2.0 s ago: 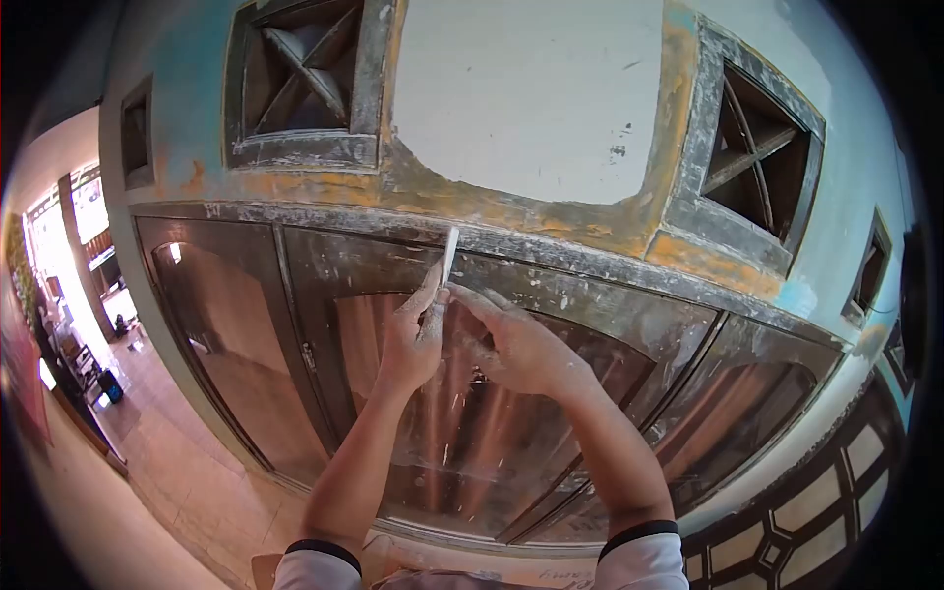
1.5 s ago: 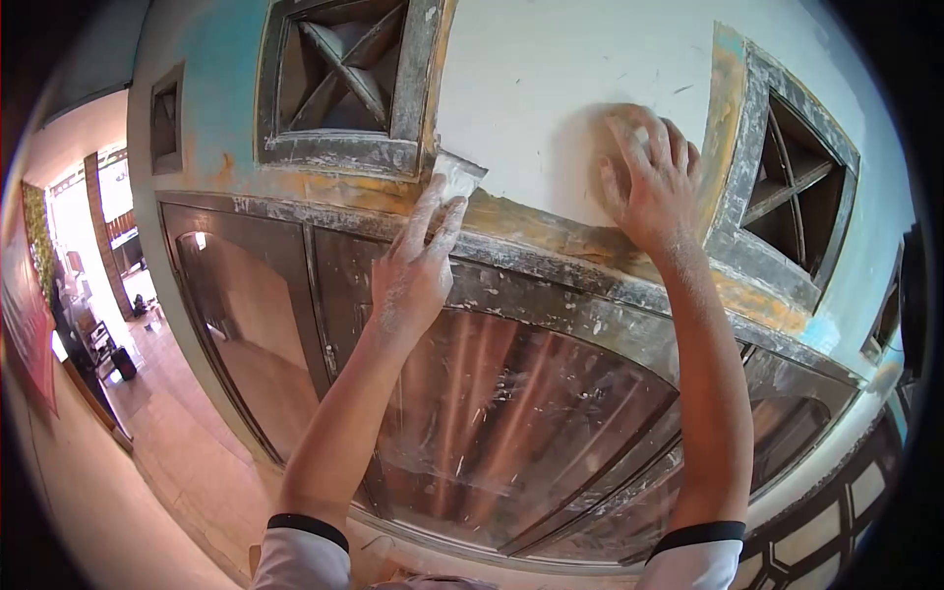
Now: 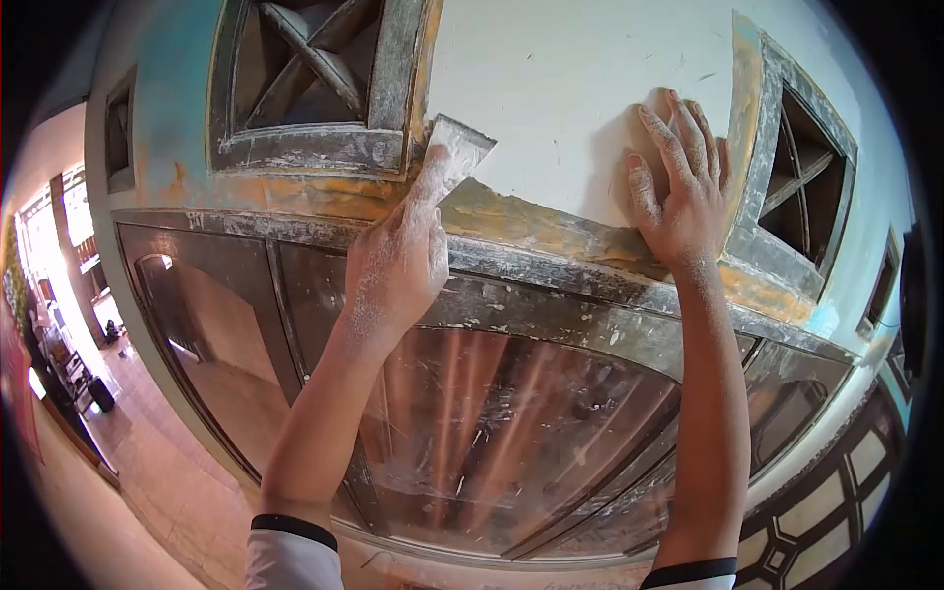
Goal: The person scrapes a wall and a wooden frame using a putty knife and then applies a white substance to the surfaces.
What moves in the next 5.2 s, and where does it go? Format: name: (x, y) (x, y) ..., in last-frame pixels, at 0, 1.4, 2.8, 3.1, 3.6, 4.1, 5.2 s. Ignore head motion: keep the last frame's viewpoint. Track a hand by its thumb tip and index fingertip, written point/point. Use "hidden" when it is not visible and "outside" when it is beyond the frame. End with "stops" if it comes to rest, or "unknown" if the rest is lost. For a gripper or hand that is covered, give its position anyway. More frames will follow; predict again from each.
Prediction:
metal putty knife: (450, 159) (451, 124) (445, 112) (485, 93) (497, 108) (466, 232) (482, 225)
left hand: (430, 219)/(443, 163) (434, 190)/(436, 127) (429, 181)/(440, 112) (457, 176)/(476, 102) (479, 192)/(494, 112) (455, 297)/(465, 227) (465, 300)/(475, 223)
right hand: (640, 158)/(644, 109) (638, 158)/(643, 112) (645, 159)/(648, 113) (643, 158)/(650, 114) (642, 166)/(650, 117) (649, 185)/(652, 138) (650, 188)/(655, 143)

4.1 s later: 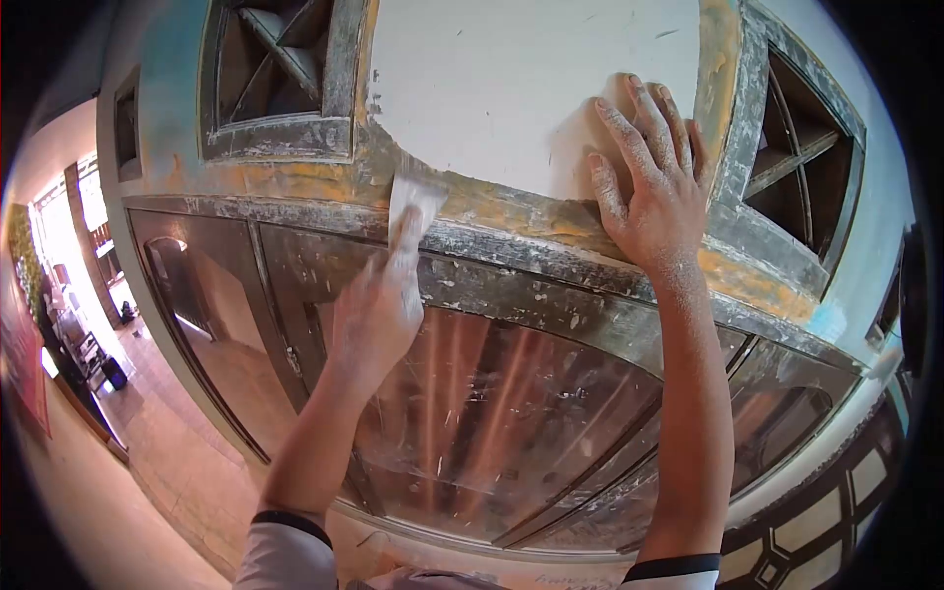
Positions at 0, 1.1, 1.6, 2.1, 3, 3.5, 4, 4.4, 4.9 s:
metal putty knife: (413, 209) (420, 201) (427, 207) (433, 198) (438, 203) (438, 197) (425, 198) (416, 194) (403, 187)
left hand: (404, 273)/(409, 204) (403, 274)/(413, 200) (409, 282)/(422, 206) (415, 282)/(424, 221) (420, 294)/(429, 232) (418, 280)/(428, 242) (407, 279)/(418, 237) (390, 265)/(404, 228) (378, 255)/(386, 220)

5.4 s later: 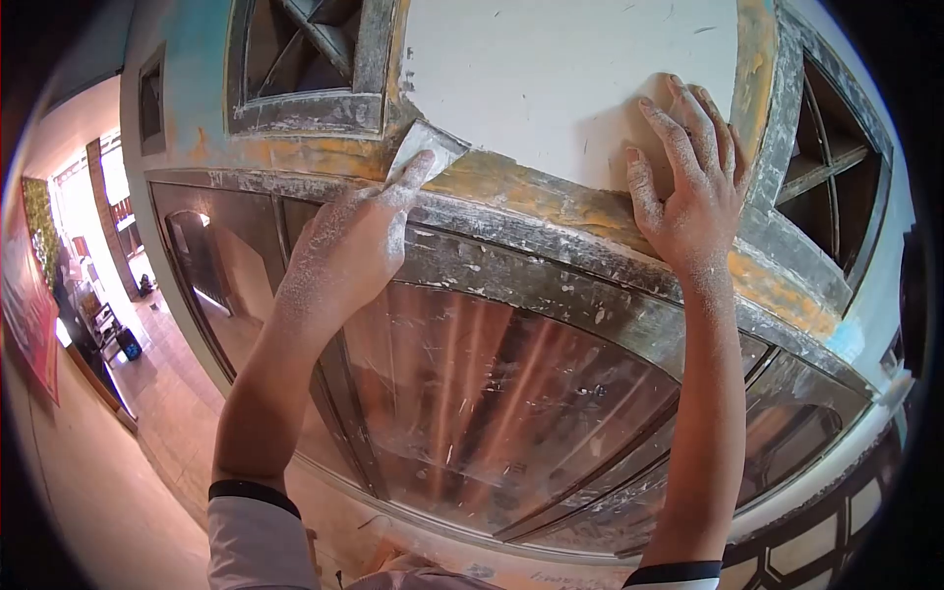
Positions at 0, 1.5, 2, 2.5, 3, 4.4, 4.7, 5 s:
metal putty knife: (423, 156) (390, 135) (390, 132) (360, 119) (379, 104) (373, 108) (374, 102) (378, 90)
left hand: (382, 232)/(401, 194) (333, 188)/(366, 150) (333, 194)/(352, 168) (325, 182)/(352, 129) (370, 168)/(378, 97) (360, 170)/(369, 97) (358, 167)/(370, 95) (361, 162)/(370, 84)
right hand: (642, 150)/(646, 105) (592, 91)/(597, 44) (592, 93)/(596, 45) (593, 93)/(598, 46) stops

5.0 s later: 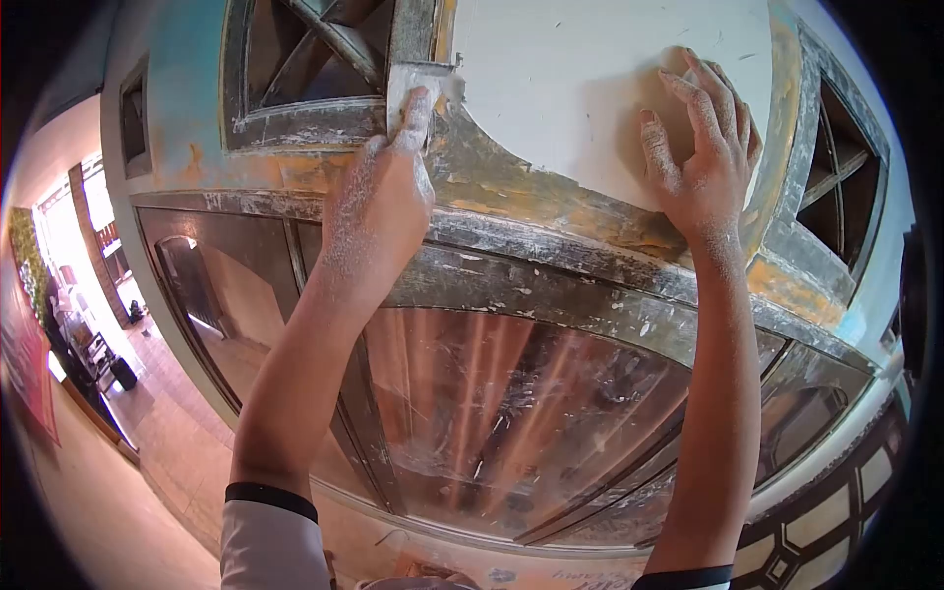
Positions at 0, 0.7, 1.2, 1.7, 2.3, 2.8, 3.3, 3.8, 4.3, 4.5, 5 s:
metal putty knife: (417, 99) (417, 98) (413, 77) (422, 88) (413, 82) (417, 74) (419, 70) (419, 106) (421, 101) (421, 95) (424, 76)
left hand: (400, 180)/(408, 92) (403, 167)/(409, 91) (393, 155)/(412, 70) (409, 160)/(455, 94) (410, 166)/(418, 134) (414, 159)/(423, 136) (409, 162)/(419, 141) (418, 203)/(423, 179) (423, 182)/(429, 163) (423, 178)/(431, 156) (425, 161)/(432, 138)

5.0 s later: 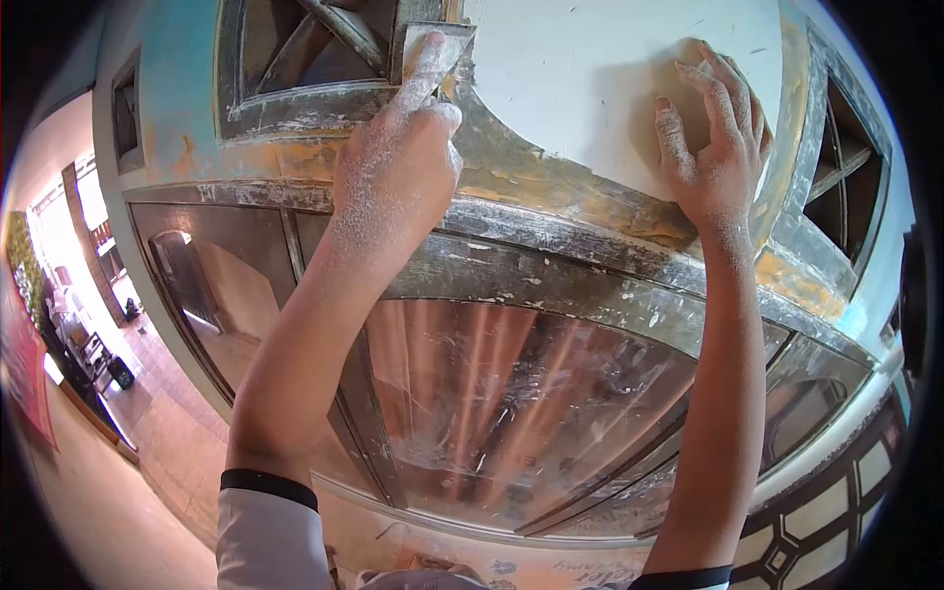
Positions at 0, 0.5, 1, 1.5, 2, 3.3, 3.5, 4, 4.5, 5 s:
metal putty knife: (431, 59) (433, 51) (433, 89) (435, 82) (441, 57) (443, 118) (471, 110) (492, 136) (506, 70) (510, 79)
left hand: (432, 146)/(438, 123) (429, 143)/(434, 123) (425, 190)/(428, 179) (427, 178)/(433, 165) (438, 157)/(444, 130) (449, 211)/(453, 200) (470, 213)/(473, 201) (487, 226)/(494, 224) (496, 158)/(499, 161) (497, 178)/(503, 179)
right hand: (670, 104)/(679, 65) (670, 103)/(681, 65) (668, 105)/(680, 66) (667, 107)/(678, 68) (667, 111)/(679, 72) (669, 109)/(680, 73) (670, 108)/(681, 73) (670, 107)/(681, 75) (671, 109)/(680, 76) (682, 125)/(693, 63)

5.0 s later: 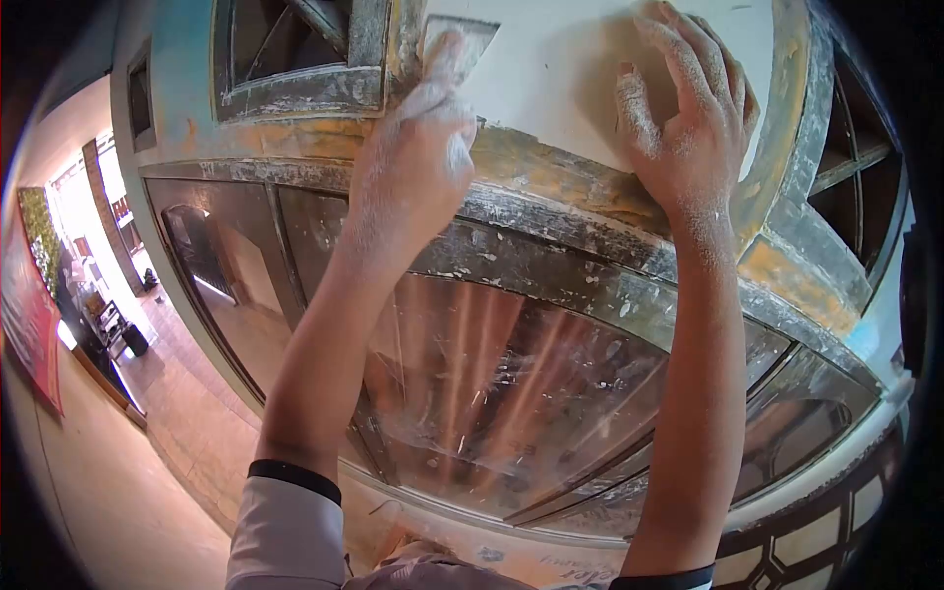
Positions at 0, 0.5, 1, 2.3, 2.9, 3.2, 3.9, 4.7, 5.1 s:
metal putty knife: (453, 53) (443, 113) (453, 129) (469, 71) (482, 41) (494, 92) (502, 113) (471, 119) (467, 162)
left hand: (442, 151)/(449, 152) (442, 187)/(449, 188) (451, 207)/(461, 197) (460, 164)/(466, 152) (475, 143)/(484, 132) (492, 174)/(497, 175) (491, 211)/(494, 216) (461, 223)/(470, 222) (462, 252)/(465, 246)
right hand: (644, 86)/(649, 17) (646, 81)/(681, 5) (643, 85)/(661, 15) (656, 83)/(671, 22) (655, 87)/(674, 27) (654, 91)/(671, 30) (663, 116)/(675, 56) (663, 118)/(678, 58) unknown

